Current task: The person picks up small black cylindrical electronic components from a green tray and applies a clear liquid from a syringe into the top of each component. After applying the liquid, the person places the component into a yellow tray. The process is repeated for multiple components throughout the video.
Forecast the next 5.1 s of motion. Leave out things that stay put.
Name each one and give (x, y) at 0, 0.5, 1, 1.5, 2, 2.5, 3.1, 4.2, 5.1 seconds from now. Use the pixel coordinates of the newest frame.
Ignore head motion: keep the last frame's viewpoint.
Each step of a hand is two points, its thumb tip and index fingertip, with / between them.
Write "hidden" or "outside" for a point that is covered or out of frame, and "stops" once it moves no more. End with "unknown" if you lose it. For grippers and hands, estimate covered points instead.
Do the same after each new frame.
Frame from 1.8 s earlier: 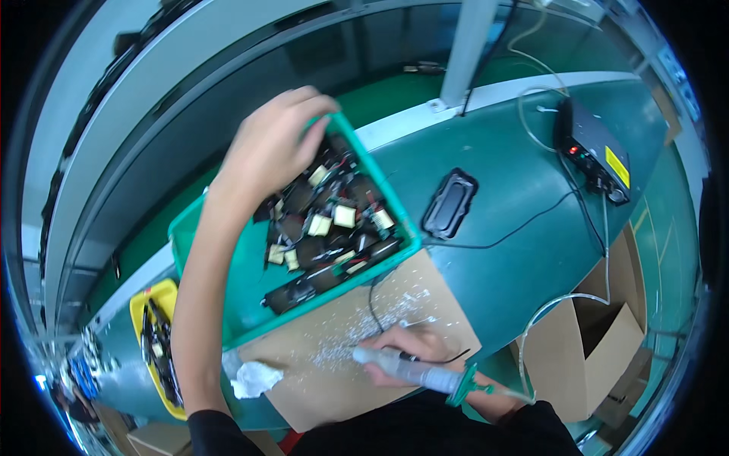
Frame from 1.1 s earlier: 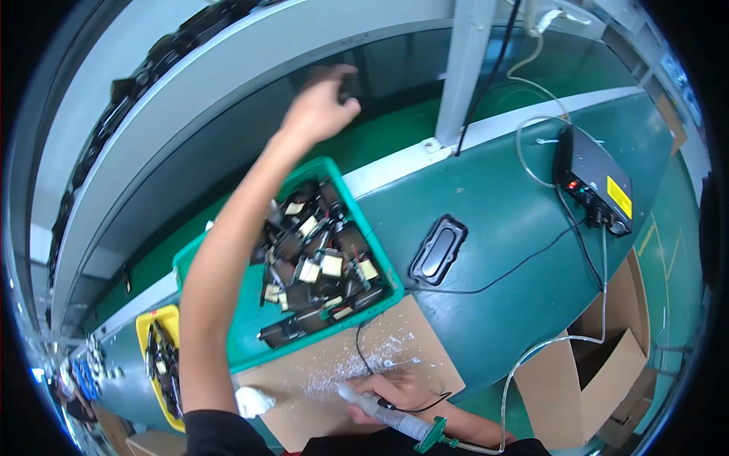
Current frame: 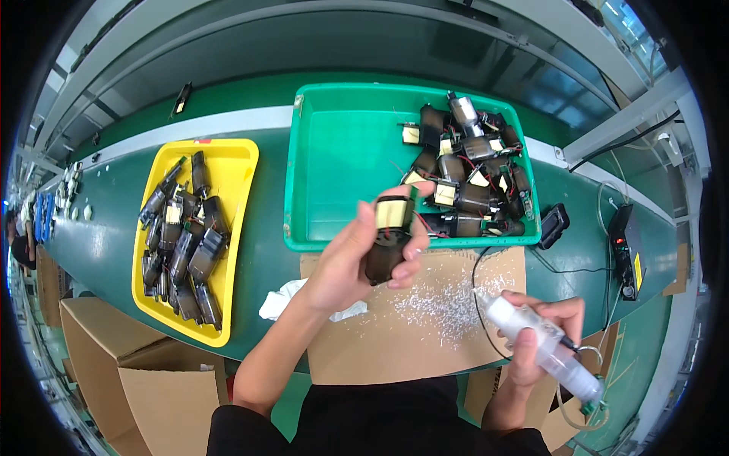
glue dispenser syringe: (544, 349) (529, 354) (523, 358) (517, 360) (513, 370) (514, 375) (516, 378) (499, 330) (502, 334)
black electronic component: (388, 237) (418, 276) (431, 290) (426, 292) (424, 298) (420, 302) (418, 306) (204, 229) (215, 219)
black electronic component: (420, 169) (420, 169) (420, 169) (420, 169) (420, 169) (420, 169) (420, 169) (420, 169) (362, 119)
left hand: (358, 192)/(428, 188) (406, 256)/(447, 243) (414, 292)/(458, 273) (430, 317)/(454, 274) (428, 325)/(449, 284) (417, 339)/(452, 287) (411, 344)/(452, 293) (211, 246)/(205, 203) (371, 141)/(354, 124)
right hand: (522, 331)/(545, 312) (504, 351)/(540, 310) (506, 353)/(540, 317) (491, 358)/(534, 321) (459, 384)/(526, 337) (462, 388)/(525, 339) (468, 391)/(528, 340) (460, 314)/(480, 303) (461, 316)/(481, 306)

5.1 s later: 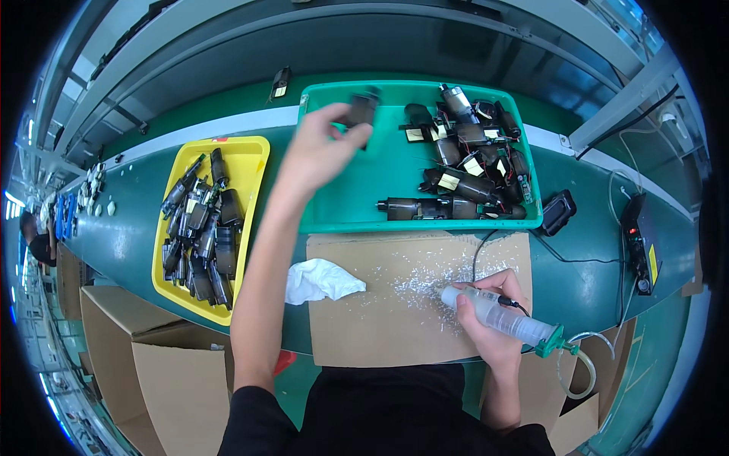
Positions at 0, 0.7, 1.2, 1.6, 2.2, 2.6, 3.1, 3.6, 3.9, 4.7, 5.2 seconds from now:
glue dispenser syringe: (501, 318) (544, 338) (509, 333) (501, 335) (496, 341) (497, 342) (497, 345) (498, 348) (498, 345) (510, 321) (515, 321)
black electronic component: (361, 113) (394, 185) (415, 249) (421, 260) (413, 265) (412, 266) (411, 268) (410, 269) (410, 267) (258, 177) (258, 177)
black electronic component: (406, 209) (406, 209) (406, 209) (406, 209) (406, 209) (406, 209) (406, 209) (406, 209) (406, 209) (406, 209) (338, 145)
left hand: (369, 132)/(356, 118) (403, 182)/(414, 153) (395, 252)/(445, 225) (405, 279)/(447, 244) (398, 296)/(448, 256) (394, 294)/(444, 259) (394, 299)/(444, 264) (393, 301)/(446, 265) (393, 297)/(446, 264) (384, 199)/(392, 179) (353, 164)/(353, 131)
right hand: (459, 299)/(480, 289) (525, 330)/(557, 302) (456, 328)/(518, 291) (449, 334)/(508, 296) (436, 349)/(508, 303) (439, 356)/(509, 303) (439, 355)/(511, 307) (441, 355)/(512, 311) (447, 356)/(519, 309) (467, 299)/(490, 289) (472, 299)/(495, 287)

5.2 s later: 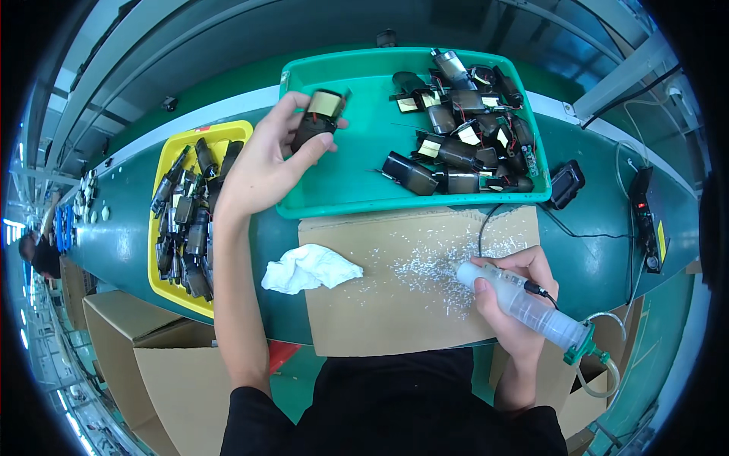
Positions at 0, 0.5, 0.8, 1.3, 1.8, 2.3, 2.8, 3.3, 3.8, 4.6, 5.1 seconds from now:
glue dispenser syringe: (524, 306) (540, 334) (513, 336) (510, 336) (507, 335) (506, 337) (506, 342) (507, 346) (509, 343) (495, 303) (491, 310)
black electronic component: (318, 121) (408, 218) (407, 240) (413, 249) (411, 251) (409, 253) (406, 255) (404, 259) (406, 258) hidden hidden
black electronic component: hidden hidden hidden hidden hidden hidden hidden hidden hidden (532, 48) (488, 55)
left hand: (337, 140)/(335, 105) (379, 191)/(447, 174) (386, 238)/(442, 208) (389, 273)/(450, 231) (393, 279)/(445, 237) (393, 278)/(446, 238) (390, 279)/(445, 242) (387, 284)/(446, 247) (389, 283)/(447, 244) (385, 55)/(394, 41) (501, 49)/(486, 35)
right hand: (477, 282)/(502, 268) (521, 342)/(566, 287) (483, 331)/(540, 284) (468, 329)/(531, 284) (466, 325)/(527, 284) (462, 328)/(525, 286) (463, 338)/(528, 292) (461, 344)/(530, 296) (468, 344)/(532, 294) (459, 282)/(475, 266) (453, 288)/(468, 272)

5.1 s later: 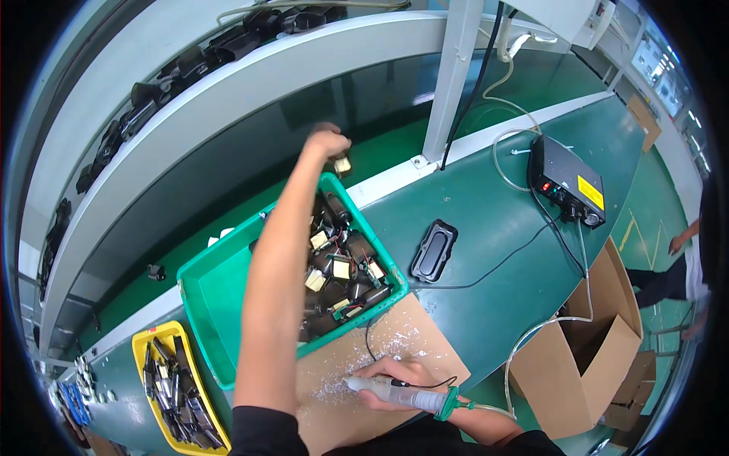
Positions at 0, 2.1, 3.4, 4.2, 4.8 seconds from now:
glue dispenser syringe: (404, 396) (342, 439) (343, 444) (380, 433) (404, 385)
black electronic component: (338, 158) (289, 391) (287, 398) (247, 390) hidden
black electronic component: hidden hidden hidden (172, 296) (206, 238)
left hand: (349, 143)/(335, 133) (280, 417)/(313, 372) (274, 422)/(307, 386) (272, 403)/(269, 363) (207, 232)/(211, 218)
right hand: (364, 391)/(368, 377) (316, 445)/(340, 411) (319, 451)/(347, 418) (347, 428)/(379, 394) (368, 388)/(378, 370)

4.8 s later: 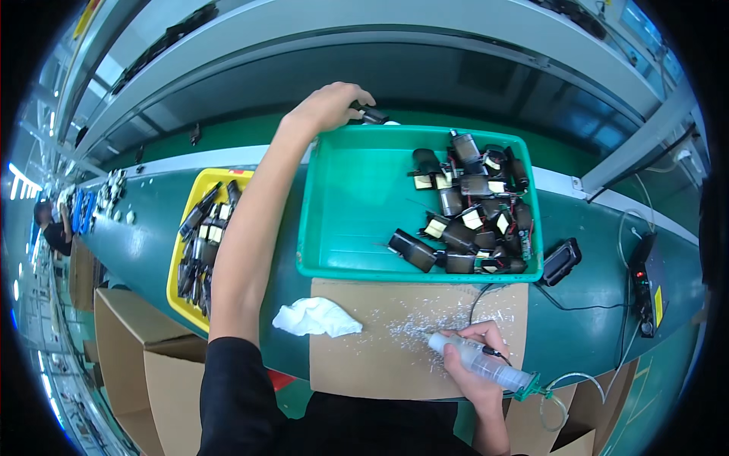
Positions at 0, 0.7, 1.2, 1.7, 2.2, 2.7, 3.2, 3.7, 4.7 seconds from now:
glue dispenser syringe: (481, 363) (482, 364) (496, 403) (464, 399) (460, 401) (459, 401) (459, 405) (457, 403) (489, 367)
black electronic component: (371, 115) (298, 165) (390, 305) (401, 325) (397, 328) (394, 329) (391, 331) (390, 331) (225, 260)
left hand: (356, 113)/(367, 103) (289, 154)/(325, 139) (365, 291)/(429, 273) (373, 340)/(428, 312) (377, 347)/(427, 312) (372, 347)/(424, 320) (368, 356)/(423, 324) (367, 355)/(422, 323) (240, 258)/(237, 223)
right hand: (445, 349)/(465, 337) (446, 350)/(467, 337) (470, 399)/(521, 363) (429, 392)/(491, 362) (411, 400)/(474, 365) (412, 400)/(474, 367) (410, 402)/(473, 370) (410, 401)/(473, 369) (458, 348)/(478, 339)

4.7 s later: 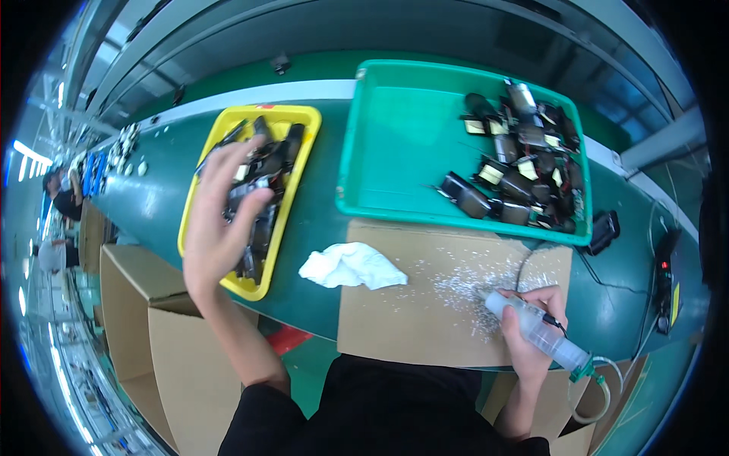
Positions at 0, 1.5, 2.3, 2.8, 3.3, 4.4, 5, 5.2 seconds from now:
glue dispenser syringe: (539, 332) (554, 339) (548, 363) (544, 364) (540, 370) (538, 373) (539, 373) (547, 380)
black electronic component: (466, 195) (425, 177) (478, 260) (477, 264) (472, 269) (467, 275) (467, 276) (464, 258)
left hand: (273, 187)/(273, 144) (421, 140)/(447, 132) (454, 265)/(493, 249) (459, 279)/(493, 253) (452, 288)/(489, 262) (449, 297)/(491, 271) (447, 300)/(492, 270) (457, 288)/(495, 249)
right hand: (508, 309)/(529, 300) (521, 309)/(547, 299) (493, 358)/(556, 321) (489, 356)/(555, 323) (482, 370)/(554, 327) (480, 371)/(556, 334) (489, 375)/(561, 335) (512, 383)/(572, 337)

